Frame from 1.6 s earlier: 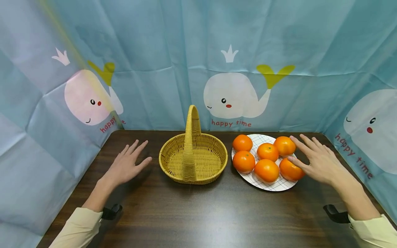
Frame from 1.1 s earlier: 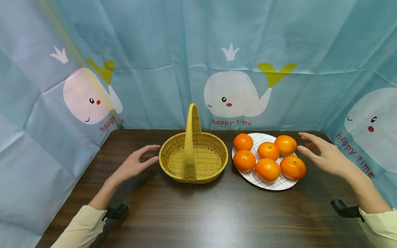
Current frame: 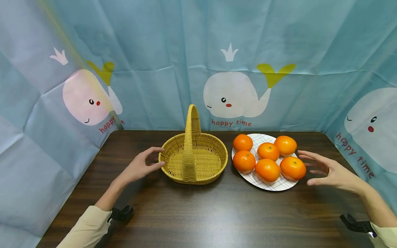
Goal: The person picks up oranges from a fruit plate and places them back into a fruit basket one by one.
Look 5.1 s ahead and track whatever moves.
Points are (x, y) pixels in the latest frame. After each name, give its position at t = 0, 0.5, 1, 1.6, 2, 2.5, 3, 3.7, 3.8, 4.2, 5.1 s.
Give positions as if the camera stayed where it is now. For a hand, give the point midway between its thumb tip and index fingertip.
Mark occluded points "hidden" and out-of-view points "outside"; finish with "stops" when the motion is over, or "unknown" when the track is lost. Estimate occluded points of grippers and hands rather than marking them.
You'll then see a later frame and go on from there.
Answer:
orange: (293, 169) (293, 169) (299, 163) (294, 151) (282, 144) (268, 143) (249, 141) (229, 148) (226, 149) (220, 152) (175, 156)
right hand: (303, 167) (293, 169) (300, 164) (296, 151) (285, 145) (270, 143) (251, 142) (228, 149) (225, 150) (218, 153) (218, 157)

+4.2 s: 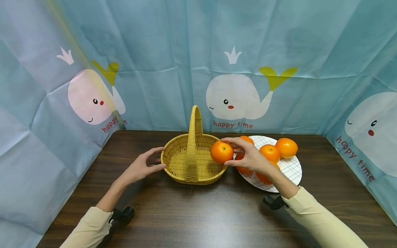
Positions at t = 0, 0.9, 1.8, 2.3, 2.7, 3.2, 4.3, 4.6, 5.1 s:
orange: (222, 152) (177, 156) stops
orange: (267, 174) (267, 174) (267, 174) (267, 174) (267, 174) (267, 174) (268, 172) (270, 172) (276, 166)
right hand: (220, 153) (220, 158) (249, 150) (263, 151) (274, 158) (281, 167) (270, 173) (271, 173) (279, 167)

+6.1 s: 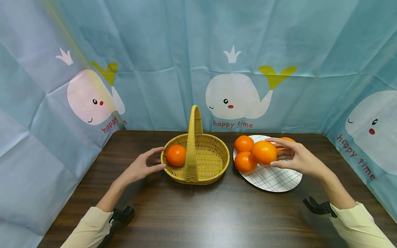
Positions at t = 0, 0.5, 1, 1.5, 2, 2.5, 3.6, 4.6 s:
orange: (264, 152) (256, 148) (245, 147) (236, 147) (228, 150) (220, 152) (207, 167) (207, 167)
right hand: (268, 155) (259, 150) (248, 148) (238, 148) (228, 151) (219, 153) (227, 155) (245, 158)

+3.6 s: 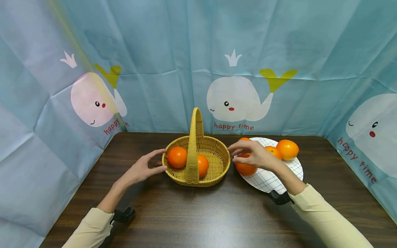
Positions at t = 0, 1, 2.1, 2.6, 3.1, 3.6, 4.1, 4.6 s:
orange: (246, 165) (246, 165) (247, 164) (246, 165) (247, 164) (245, 156) (238, 150) (232, 147)
right hand: (228, 157) (246, 160) (242, 167) (243, 166) (245, 164) (244, 156) (238, 150) (231, 146)

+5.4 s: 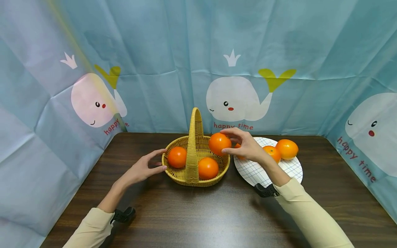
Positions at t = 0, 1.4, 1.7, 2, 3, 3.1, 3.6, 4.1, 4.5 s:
orange: (220, 144) (199, 151) stops
right hand: (218, 142) (228, 139) (238, 137) (244, 137) (242, 144) (242, 144) (239, 148) stops

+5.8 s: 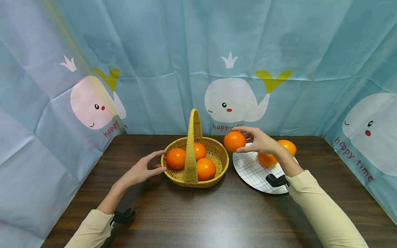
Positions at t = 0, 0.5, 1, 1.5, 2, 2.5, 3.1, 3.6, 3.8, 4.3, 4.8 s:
orange: (234, 141) (229, 143) (221, 145) (218, 147) (215, 154) (214, 163) stops
right hand: (231, 142) (225, 143) (217, 145) (213, 148) (215, 149) (227, 147) (245, 145) (262, 142) (266, 144) (265, 152) (263, 157)

